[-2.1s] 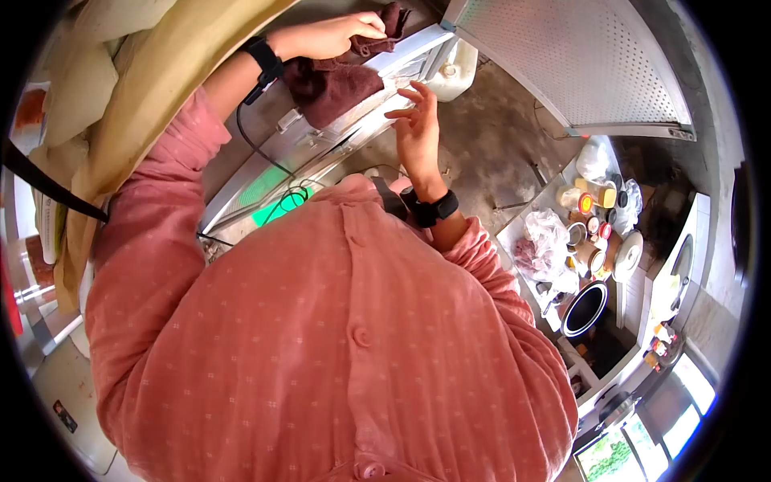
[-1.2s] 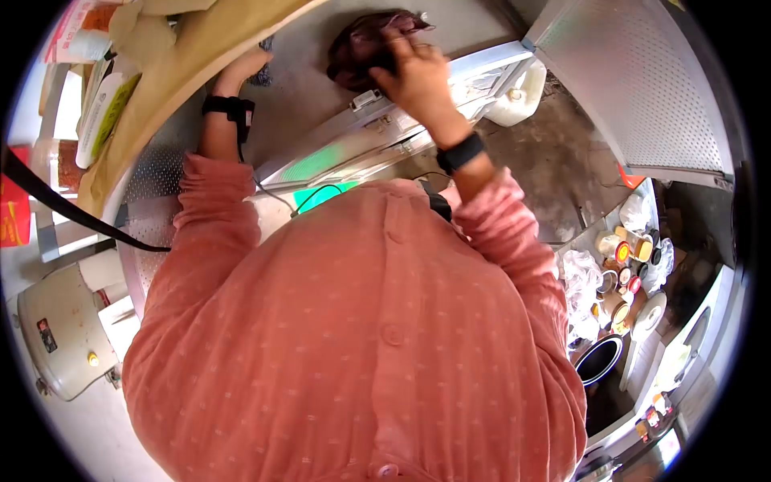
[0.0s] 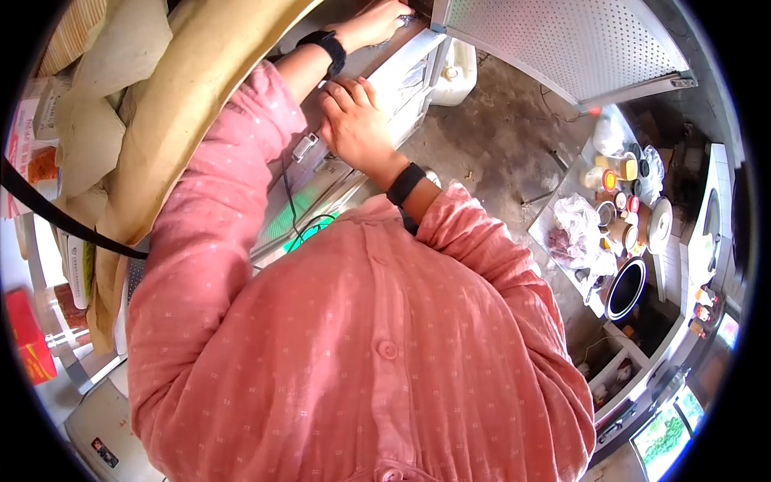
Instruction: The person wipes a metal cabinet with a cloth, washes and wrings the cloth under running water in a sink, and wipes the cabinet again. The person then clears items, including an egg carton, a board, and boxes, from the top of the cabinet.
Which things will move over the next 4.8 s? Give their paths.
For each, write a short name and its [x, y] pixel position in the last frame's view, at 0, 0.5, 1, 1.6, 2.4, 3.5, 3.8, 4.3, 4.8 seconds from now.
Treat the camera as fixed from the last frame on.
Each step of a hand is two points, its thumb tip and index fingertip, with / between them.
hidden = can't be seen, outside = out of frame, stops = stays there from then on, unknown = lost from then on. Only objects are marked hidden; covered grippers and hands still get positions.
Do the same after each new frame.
dark brown cloth: hidden [286, 138] [286, 138] [286, 138] [286, 138] [286, 138] [286, 138] [287, 78] [316, 0]
steel wool scrubber: [404, 20] [388, 42] [401, 18] [408, 14] [391, 3] [381, 49] [229, 71] hidden hidden
left hand: [400, 21]/[411, 12] [396, 35]/[413, 34] [402, 11]/[415, 12] [402, 9]/[413, 10] [376, 8]/[396, 5] [364, 47]/[396, 46] [213, 83]/[234, 65] [288, 81]/[281, 45] outside

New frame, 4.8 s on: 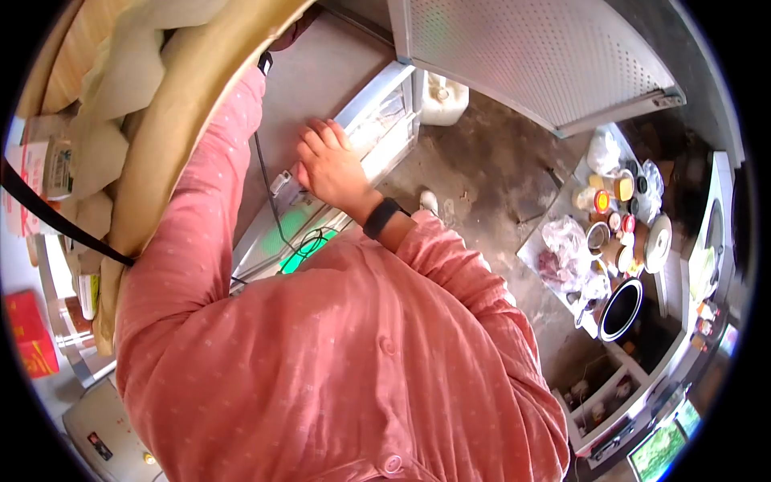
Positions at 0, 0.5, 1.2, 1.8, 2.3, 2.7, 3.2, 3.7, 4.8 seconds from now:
dark brown cloth: [293, 31] [340, 67] [295, 142] [347, 81] [345, 160] [328, 98] [312, 86] [193, 193] [281, 211]
steel wool scrubber: hidden hidden hidden hidden hidden hidden hidden [292, 318] [350, 361]
left hand: [303, 26]/[293, 9] [345, 61]/[362, 38] [283, 135]/[309, 131] [242, 167]/[239, 149] [217, 218]/[203, 202] [192, 192]/[179, 181] [183, 175]/[169, 167] [302, 318]/[284, 310] [360, 359]/[344, 355]
right hand: [299, 166]/[300, 147] [296, 166]/[294, 143] [350, 158]/[361, 126] [353, 103]/[351, 72] [356, 123]/[348, 117] [331, 106]/[320, 67] [295, 80]/[273, 63] [188, 173]/[175, 203] [313, 190]/[298, 190]

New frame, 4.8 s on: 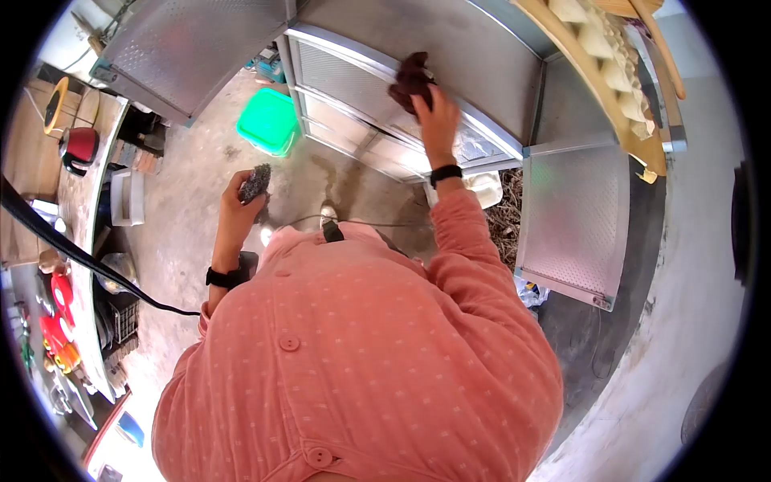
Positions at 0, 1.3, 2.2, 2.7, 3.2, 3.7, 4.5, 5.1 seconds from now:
dark brown cloth: [413, 82] [197, 209] [85, 344] [78, 359] [72, 389] [65, 389] [69, 392] [76, 398]
steel wool scrubber: [254, 184] [80, 332] [87, 404] [82, 409] [79, 428] hidden hidden hidden
left hand: [262, 195]/[259, 176] [140, 282]/[144, 271] [116, 381]/[117, 380] [103, 384]/[104, 383] [92, 393]/[93, 394] [83, 410]/[82, 407] [80, 401]/[79, 397] [79, 400]/[80, 397]
right hand: [419, 106]/[418, 94] [196, 204]/[186, 192] [73, 337]/[80, 341] [68, 353]/[73, 356] [67, 387]/[66, 384] [63, 391]/[62, 388] [66, 392]/[65, 390] [73, 401]/[70, 397]

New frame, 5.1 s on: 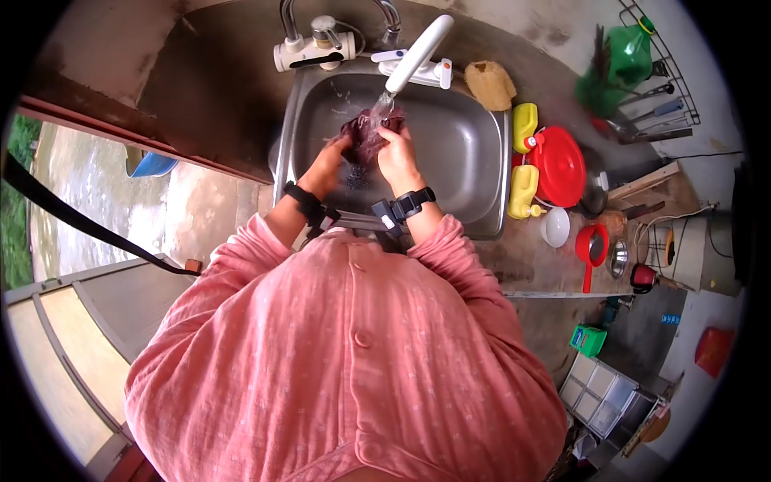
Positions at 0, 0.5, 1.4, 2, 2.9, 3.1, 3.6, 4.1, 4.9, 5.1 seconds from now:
dark brown cloth: [370, 134] [352, 145] [392, 170] [364, 159] [364, 152] [370, 148] [364, 144] [364, 150] [388, 156] [398, 156]
left hand: [349, 137]/[358, 139] [349, 137]/[365, 142] [410, 186]/[407, 183] [389, 165]/[380, 174] [367, 140]/[371, 139] [373, 137]/[375, 134] [361, 135]/[362, 133] [351, 132]/[364, 138] [396, 166]/[400, 162] [405, 163]/[412, 161]
right hand: [376, 131]/[381, 116] [358, 139]/[359, 138] [392, 164]/[382, 154] [396, 120]/[400, 103] [393, 75]/[380, 66] [409, 78]/[404, 66] [440, 83]/[445, 72] [368, 151]/[373, 146] [402, 142]/[392, 132] [416, 153]/[402, 136]

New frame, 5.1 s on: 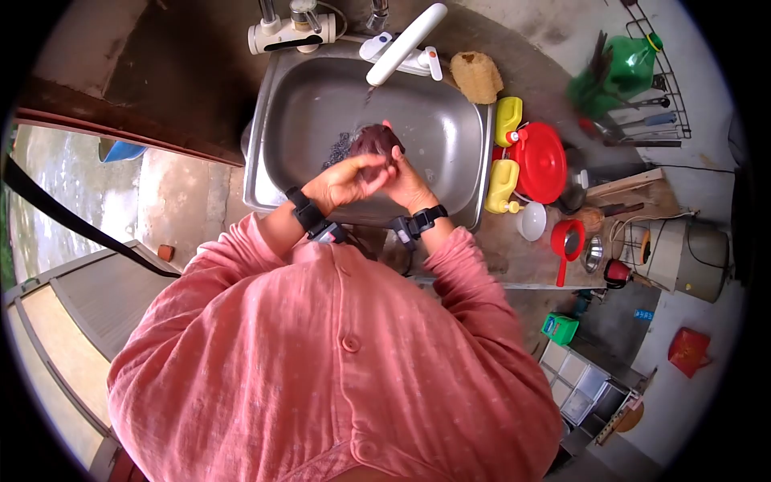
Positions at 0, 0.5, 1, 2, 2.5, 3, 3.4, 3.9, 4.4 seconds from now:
dark brown cloth: [376, 148] [398, 137] [401, 142] [350, 132] [356, 124] [326, 131] [351, 128] [356, 144] [345, 149]
left hand: [383, 157]/[390, 155] [415, 170]/[413, 172] [410, 162]/[392, 156] [334, 106]/[333, 114] [365, 128]/[360, 118] [329, 112]/[336, 103] [331, 104]/[314, 102] [245, 100]/[266, 92] [337, 120]/[336, 118]
right hand: [395, 146]/[381, 126] [387, 139]/[387, 122] [394, 132]/[397, 131] [395, 114]/[394, 117] [393, 91]/[376, 94] [349, 135]/[349, 124] [369, 105]/[370, 96] [370, 121]/[367, 120] [380, 113]/[377, 111]

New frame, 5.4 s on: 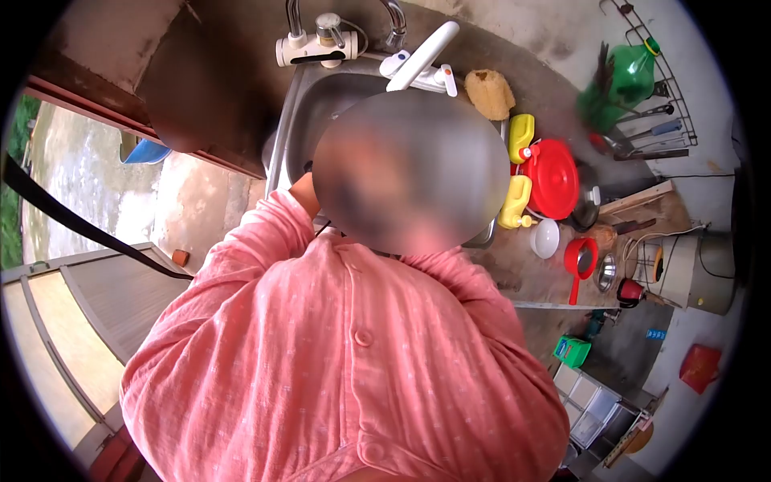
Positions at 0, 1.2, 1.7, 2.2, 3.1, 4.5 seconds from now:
dark brown cloth: hidden [367, 136] [362, 139] [374, 151] [418, 136] [369, 140]
steel wool scrubber: [371, 183] [371, 183] [371, 183] [371, 183] [371, 183] [395, 178]
left hand: [354, 121]/[371, 133] [358, 121]/[383, 129] [373, 124]/[390, 128] [391, 141]/[396, 147] [430, 157]/[425, 163] [356, 121]/[356, 129]
right hand: [360, 148]/[364, 140] [368, 136]/[369, 130] [378, 126]/[373, 118] [390, 132]/[371, 135] [403, 138]/[410, 139] [408, 185]/[405, 176]

